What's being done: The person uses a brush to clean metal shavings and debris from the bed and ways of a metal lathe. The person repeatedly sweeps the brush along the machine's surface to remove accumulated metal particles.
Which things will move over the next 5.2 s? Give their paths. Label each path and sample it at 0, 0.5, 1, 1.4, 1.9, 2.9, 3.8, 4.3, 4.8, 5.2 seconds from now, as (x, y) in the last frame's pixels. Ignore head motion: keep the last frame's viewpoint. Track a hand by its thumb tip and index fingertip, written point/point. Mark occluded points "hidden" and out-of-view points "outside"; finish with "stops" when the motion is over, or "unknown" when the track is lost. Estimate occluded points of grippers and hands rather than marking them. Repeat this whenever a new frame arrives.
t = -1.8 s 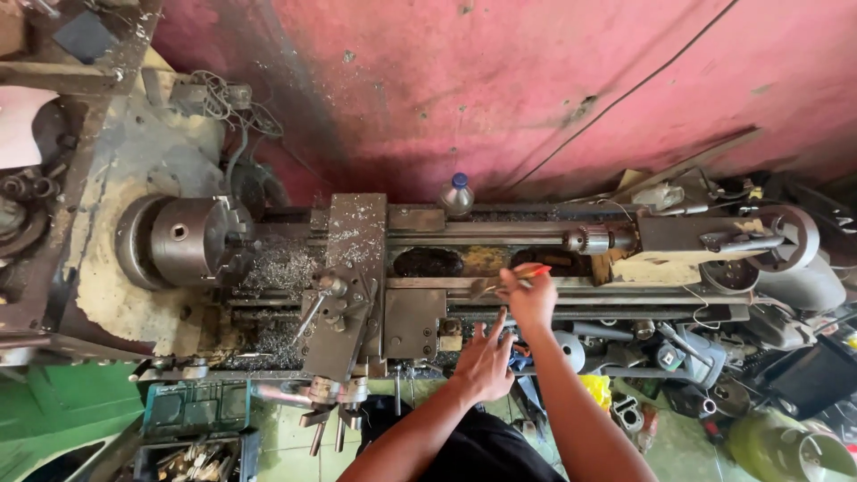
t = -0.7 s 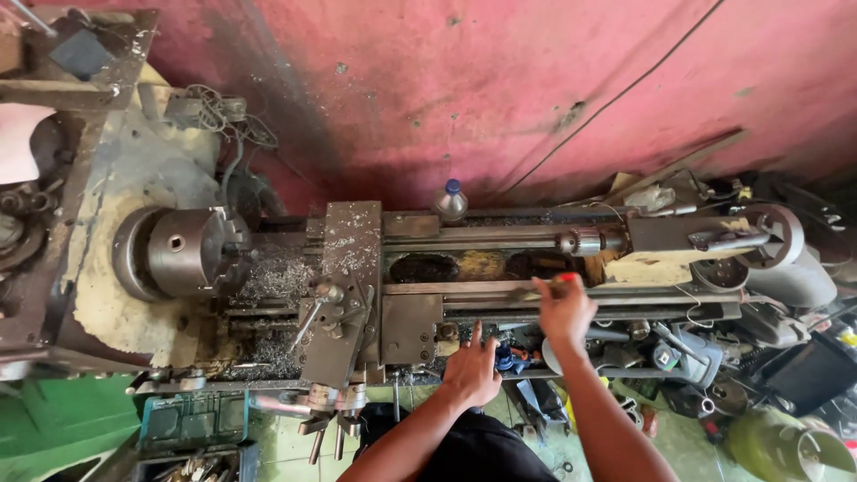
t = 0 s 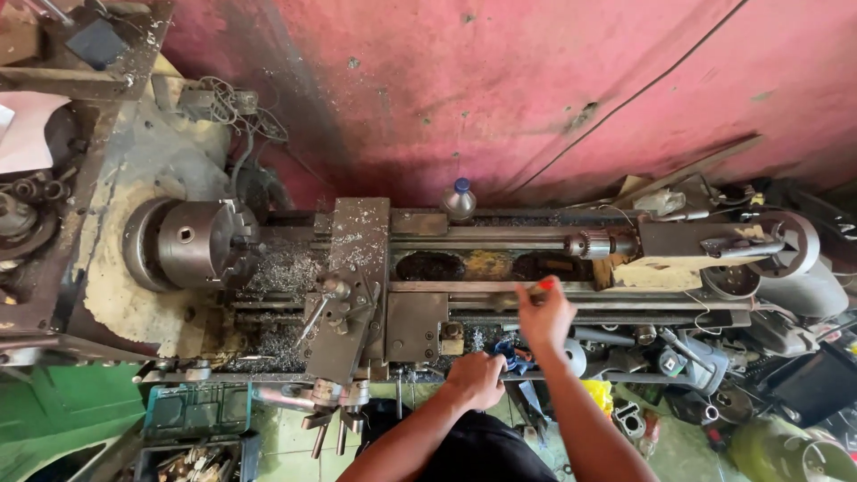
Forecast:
small paintbrush with red-tipped wooden handle: (530, 293) (554, 295) (587, 301) (521, 285) (578, 295) (521, 290) (539, 280) (495, 285) (487, 285) (486, 283)
left hand: (500, 384)/(496, 373) (502, 371)/(500, 348) (505, 372)/(494, 342) (499, 369)/(492, 326) (521, 377)/(525, 333) (503, 340)/(495, 328) (488, 360)/(484, 350) (479, 367)/(482, 359) stops
right hand: (518, 286)/(530, 290) (537, 282)/(555, 290) (582, 289)/(595, 302) (509, 277)/(525, 285) (564, 282)/(584, 294) (508, 290)/(524, 294) (533, 281)/(538, 276) (486, 282)/(490, 283) (478, 286)/(485, 282) (476, 287)/(482, 282)

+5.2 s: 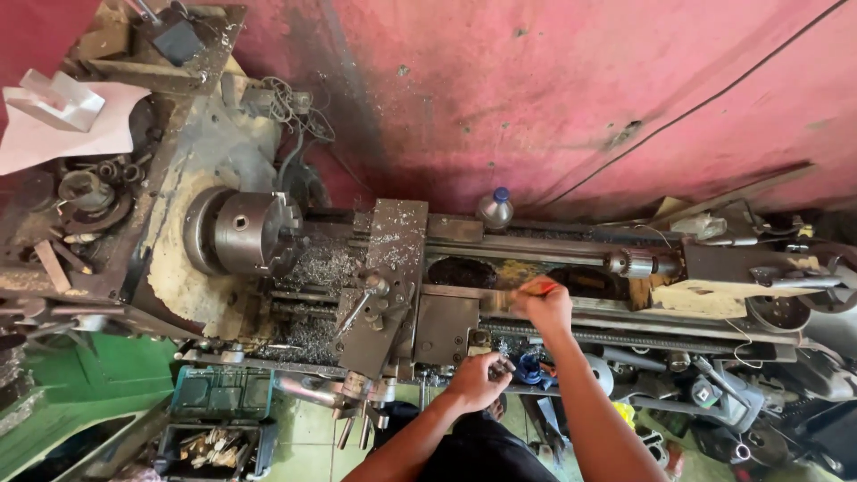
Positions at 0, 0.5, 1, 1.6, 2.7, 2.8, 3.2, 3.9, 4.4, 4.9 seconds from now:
small paintbrush with red-tipped wooden handle: (522, 293) (519, 320) (510, 328) (488, 339) (520, 341) (516, 341) (481, 329) (468, 358) (476, 347) (507, 341)
left hand: (511, 376)/(513, 371) (512, 377)/(513, 371) (488, 390)/(487, 388) (453, 389)/(449, 378) (471, 399)/(475, 371) (468, 402)/(467, 350) (456, 412)/(464, 385) (439, 415)/(446, 396) (432, 413)/(437, 398) (448, 403)/(450, 368)
right hand: (512, 296)/(519, 292) (505, 321)/(513, 319) (505, 321)/(507, 325) (481, 338)/(490, 342) (515, 336)/(522, 340) (507, 336)/(516, 340) (469, 330)/(477, 331) (458, 357)/(464, 365) (466, 347)/(470, 344) (506, 342)/(503, 338)

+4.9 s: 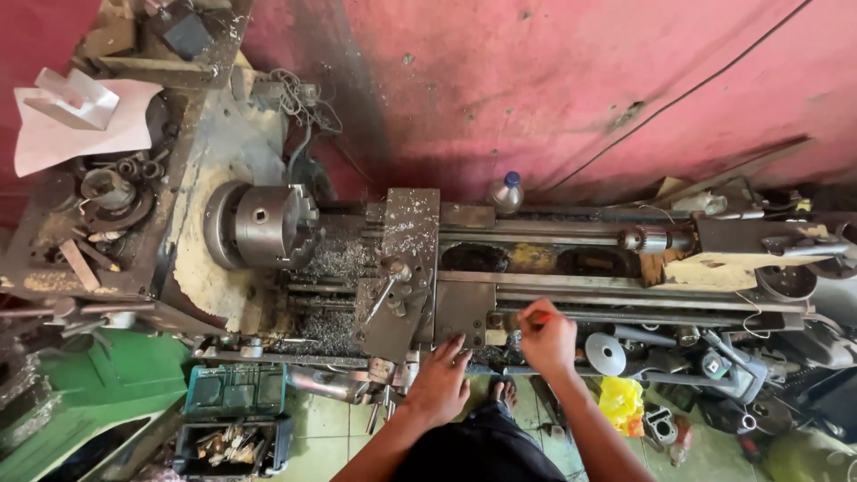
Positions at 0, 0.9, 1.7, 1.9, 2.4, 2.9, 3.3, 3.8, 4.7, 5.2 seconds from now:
small paintbrush with red-tipped wooden handle: (525, 320) (501, 318) (504, 298) (514, 303) (513, 297) (521, 319) (529, 319) (541, 322) (545, 325) (537, 319)
left hand: (471, 383)/(470, 349) (478, 384)/(481, 375) (472, 380)/(477, 365) (471, 361)/(472, 322) (493, 364)/(494, 339) (494, 346)/(487, 324) (485, 351)/(480, 327) (495, 369)/(495, 353) (479, 369)/(484, 338) (484, 347)/(472, 307)
right hand: (525, 321)/(521, 318) (483, 322)/(502, 326) (495, 298)/(500, 298) (507, 304)/(512, 301) (506, 295)/(513, 295) (515, 320)/(521, 320) (520, 320)/(526, 316) (533, 319)/(536, 320) (537, 319)/(540, 319) (530, 315)/(530, 316)

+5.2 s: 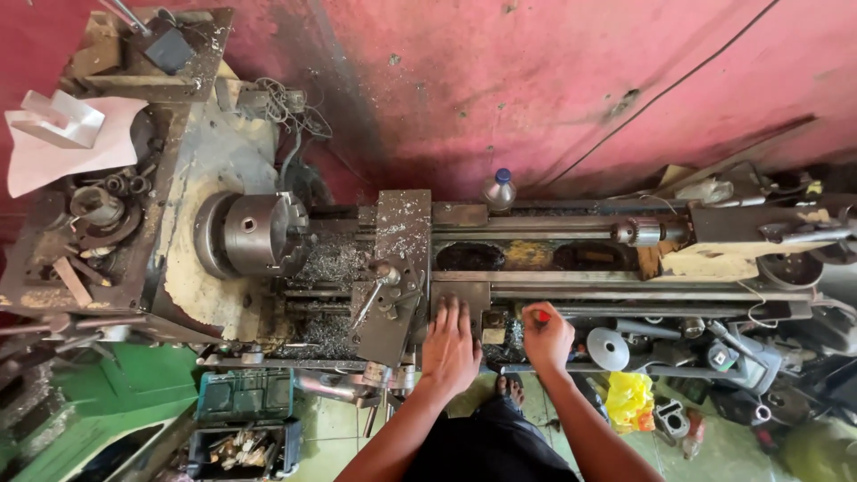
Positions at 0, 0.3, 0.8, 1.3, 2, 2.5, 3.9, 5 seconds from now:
small paintbrush with red-tipped wooden handle: (532, 316) (524, 305) (508, 290) (468, 308) (457, 297) (457, 296) (460, 278) (468, 303)
left hand: (478, 347)/(465, 306) (493, 349)/(479, 310) (479, 347)/(472, 320) (509, 388)/(509, 383) (495, 379)/(501, 352) (482, 373)/(489, 365) (485, 366)/(483, 348) (481, 370)/(476, 354)
right hand: (524, 313)/(524, 314) (516, 302)/(523, 303) (503, 288)/(506, 293) (463, 309)/(465, 311) (452, 300)/(454, 299) (449, 299)/(452, 297) (454, 275)/(458, 273) (465, 304)/(465, 305)

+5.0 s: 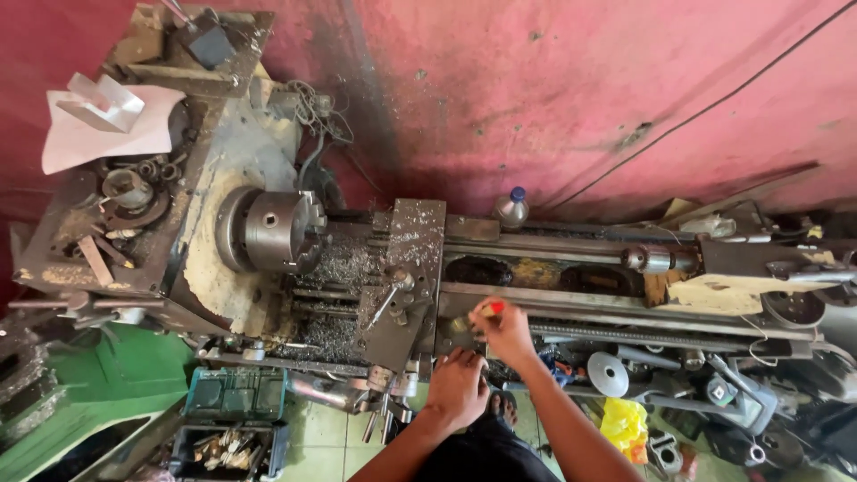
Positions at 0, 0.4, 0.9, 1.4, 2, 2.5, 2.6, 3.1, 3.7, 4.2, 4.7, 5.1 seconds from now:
small paintbrush with red-tipped wooden handle: (478, 316) (536, 303) (505, 298) (531, 295) (535, 293) (525, 286) (535, 292) (576, 279) (537, 274) (484, 270) (486, 262) (463, 271)
left hand: (486, 384)/(481, 368) (495, 377)/(482, 368) (485, 382)/(477, 360) (505, 398)/(508, 384) (499, 393)/(505, 373) (483, 383)/(499, 365) (482, 382)/(498, 364) (492, 313)/(492, 297) (482, 327)/(479, 304) (484, 337)/(476, 307) stops
right hand: (475, 317)/(474, 318) (533, 300)/(529, 300) (503, 301)/(502, 296) (527, 297)/(531, 295) (530, 299)/(528, 295) (518, 287)/(523, 285) (533, 295)/(539, 288) (564, 279)/(575, 278) (524, 270)/(532, 272) (489, 262)/(492, 260) (498, 262)/(488, 262) (460, 265)/(462, 262)

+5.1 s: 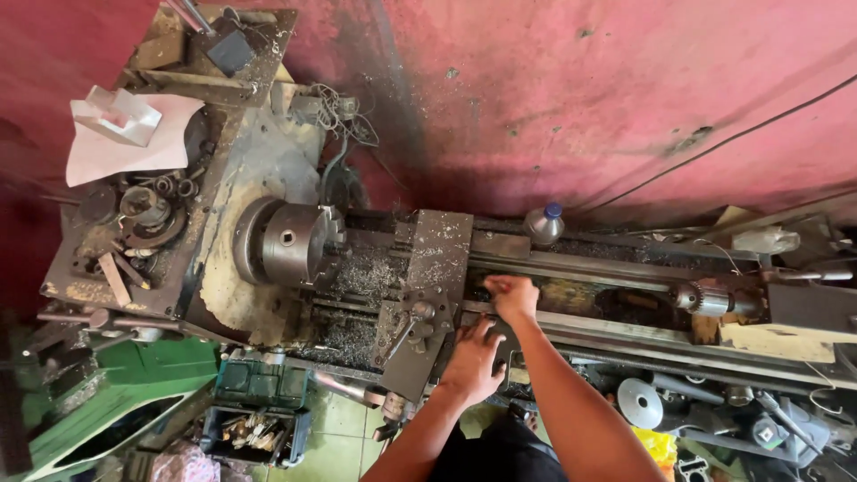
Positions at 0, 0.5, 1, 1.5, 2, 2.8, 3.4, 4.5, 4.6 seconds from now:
small paintbrush with red-tipped wooden handle: (487, 289) (500, 279) (484, 284) (486, 287) (472, 286) (511, 282) (504, 285) (558, 302) (568, 304)
right hand: (485, 283)/(488, 280) (511, 275)/(504, 274) (485, 283)/(486, 290) (492, 282)/(494, 282) (486, 294)/(475, 283) (520, 284)/(520, 282) (515, 284)/(511, 287) (564, 305)/(564, 319) (569, 305)/(571, 309)

